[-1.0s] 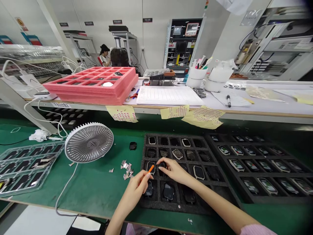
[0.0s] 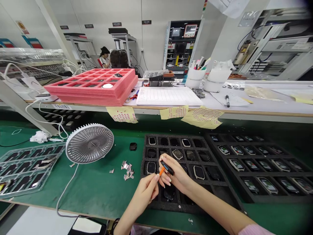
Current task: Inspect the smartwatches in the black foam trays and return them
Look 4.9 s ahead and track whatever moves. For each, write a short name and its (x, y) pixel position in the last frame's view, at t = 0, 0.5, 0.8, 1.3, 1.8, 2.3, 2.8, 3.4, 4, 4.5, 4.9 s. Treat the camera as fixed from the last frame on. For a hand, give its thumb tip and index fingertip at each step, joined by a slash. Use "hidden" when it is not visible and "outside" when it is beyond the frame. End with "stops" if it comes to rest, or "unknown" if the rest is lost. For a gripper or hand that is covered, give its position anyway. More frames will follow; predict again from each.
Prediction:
orange pry tool: (161, 172) (160, 173) (162, 174) (153, 176) (128, 170) (125, 168) (141, 169) (144, 172) (151, 176) (153, 177) (159, 175)
black smartwatch: (167, 168) (166, 168) (166, 169) (163, 175) (166, 163) (165, 169) stops
black smartwatch: (184, 168) (184, 168) (184, 168) (184, 168) (183, 169) (182, 169) (184, 170) (181, 168) (179, 163) (184, 165) (179, 169)
left hand: (159, 174)/(161, 187) (159, 174)/(161, 188) (160, 176)/(163, 188) (161, 175)/(157, 183) (133, 169)/(130, 178) (128, 168)/(127, 175) (143, 169)/(144, 176) (147, 172)/(147, 178) (154, 175)/(154, 183) (157, 176)/(157, 185) (160, 178)/(161, 187)
right hand: (162, 157)/(161, 161) (161, 157)/(160, 162) (161, 159)/(160, 162) (157, 165)/(156, 163) (163, 159)/(162, 156) (177, 163)/(178, 166) (178, 172)/(180, 171) (177, 171)/(179, 168) (179, 159)/(176, 157) (182, 156)/(179, 154) (176, 158)/(173, 159)

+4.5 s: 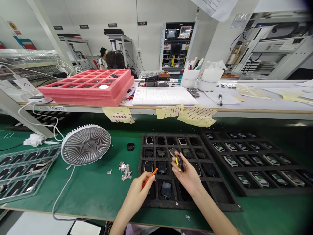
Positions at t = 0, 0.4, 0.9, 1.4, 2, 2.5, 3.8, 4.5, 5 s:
orange pry tool: (150, 177) (156, 175) (167, 177) (168, 178) (158, 176) (129, 165) (166, 172) (168, 175) (161, 176)
black smartwatch: (180, 163) (176, 167) (173, 174) (173, 175) (167, 177) (180, 163) hidden hidden hidden
silver smartwatch: (196, 169) (196, 169) (196, 169) (196, 169) (196, 169) hidden (172, 167) (172, 171) (171, 174)
left hand: (154, 176)/(154, 184) (157, 177)/(159, 186) (164, 179)/(167, 193) (167, 179)/(170, 194) (165, 175)/(160, 186) (135, 167)/(133, 175) (165, 173)/(167, 184) (167, 176)/(169, 188) (169, 174)/(167, 185)
right hand: (179, 154)/(175, 153) (173, 157)/(170, 158) (167, 159)/(167, 161) (166, 160)/(165, 162) (162, 163)/(161, 164) (176, 161)/(175, 157) (171, 159)/(170, 158) (166, 160)/(168, 166) (165, 163)/(164, 165)

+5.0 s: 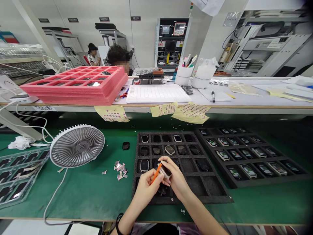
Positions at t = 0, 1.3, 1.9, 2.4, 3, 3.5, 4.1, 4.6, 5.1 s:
orange pry tool: (156, 174) (150, 168) (170, 171) (167, 171) (157, 171) (157, 173) (129, 165) (115, 167) (116, 164)
silver smartwatch: (165, 172) (189, 166) stops
black smartwatch: (202, 166) (199, 162) (175, 168) (169, 170) (163, 171) (164, 169) (197, 158) (204, 166) (203, 166)
left hand: (164, 172)/(162, 183) (149, 169)/(152, 176) (169, 172)/(171, 185) (166, 173)/(167, 186) (164, 173)/(161, 174) (164, 177)/(163, 179) (136, 166)/(135, 166) (119, 167)/(119, 165) (119, 167)/(119, 164)
right hand: (160, 160)/(159, 163) (197, 159)/(198, 157) (170, 157)/(171, 162) unknown

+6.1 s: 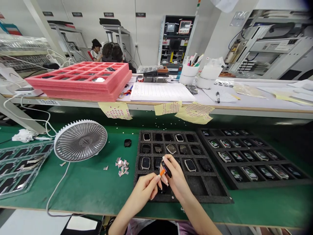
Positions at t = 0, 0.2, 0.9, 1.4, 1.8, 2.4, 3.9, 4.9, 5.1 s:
orange pry tool: (161, 174) (161, 174) (156, 175) (116, 167) (130, 171) (159, 174) (118, 169) (144, 176) (152, 177)
black smartwatch: (166, 169) (166, 170) (166, 176) (179, 185) hidden hidden (180, 185) stops
black smartwatch: (163, 185) (163, 185) (163, 185) (163, 185) (164, 184) (164, 172) (164, 183) hidden hidden
black smartwatch: (143, 182) (143, 182) (143, 182) (143, 182) (143, 182) (143, 182) (143, 182) (152, 173) (156, 175)
left hand: (161, 174)/(161, 188) (161, 175)/(162, 189) (164, 174)/(159, 184) (124, 166)/(120, 173) (136, 168)/(135, 175) (159, 175)/(159, 189) (122, 168)/(121, 170) (143, 177)/(145, 190) (151, 178)/(153, 192)
right hand: (164, 157)/(164, 162) (163, 159)/(164, 164) (167, 167)/(164, 167) (173, 180)/(172, 181) (160, 185)/(163, 183) (161, 160)/(161, 165) (159, 180)/(156, 181) (150, 165)/(147, 165) (152, 163)/(150, 164)

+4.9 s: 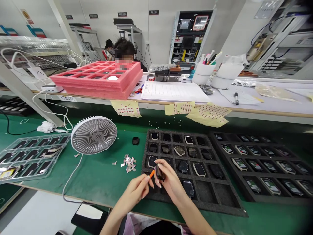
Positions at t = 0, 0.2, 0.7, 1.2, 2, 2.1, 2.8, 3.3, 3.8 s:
orange pry tool: (151, 174) (159, 177) (161, 176) (161, 178) (159, 178) (158, 179) (153, 176) (104, 172) (123, 164)
black smartwatch: (159, 172) (164, 176) (167, 174) (168, 174) (165, 175) (165, 176) (161, 179) (186, 168) (148, 182)
left hand: (150, 176)/(151, 188) (159, 177)/(159, 192) (159, 177)/(160, 192) (160, 178)/(160, 193) (158, 178)/(159, 192) (158, 178)/(159, 194) (163, 175)/(156, 185) (114, 168)/(111, 180) (127, 164)/(126, 169)
right hand: (158, 164)/(154, 164) (160, 163)/(158, 164) (163, 161)/(161, 163) (163, 161)/(161, 163) (160, 162)/(159, 162) (159, 163)/(158, 162) (156, 166)/(156, 164) (185, 156)/(182, 156) (147, 182)/(142, 175)

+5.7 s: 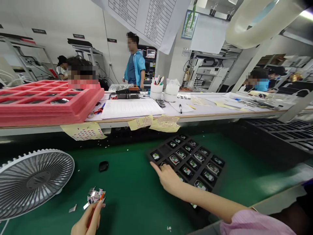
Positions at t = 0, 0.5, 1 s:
black foam tray of lit watches: (188, 163) (154, 179) (157, 181)
right hand: (163, 178)/(152, 162) (153, 140)/(147, 136) (182, 109)/(179, 109)

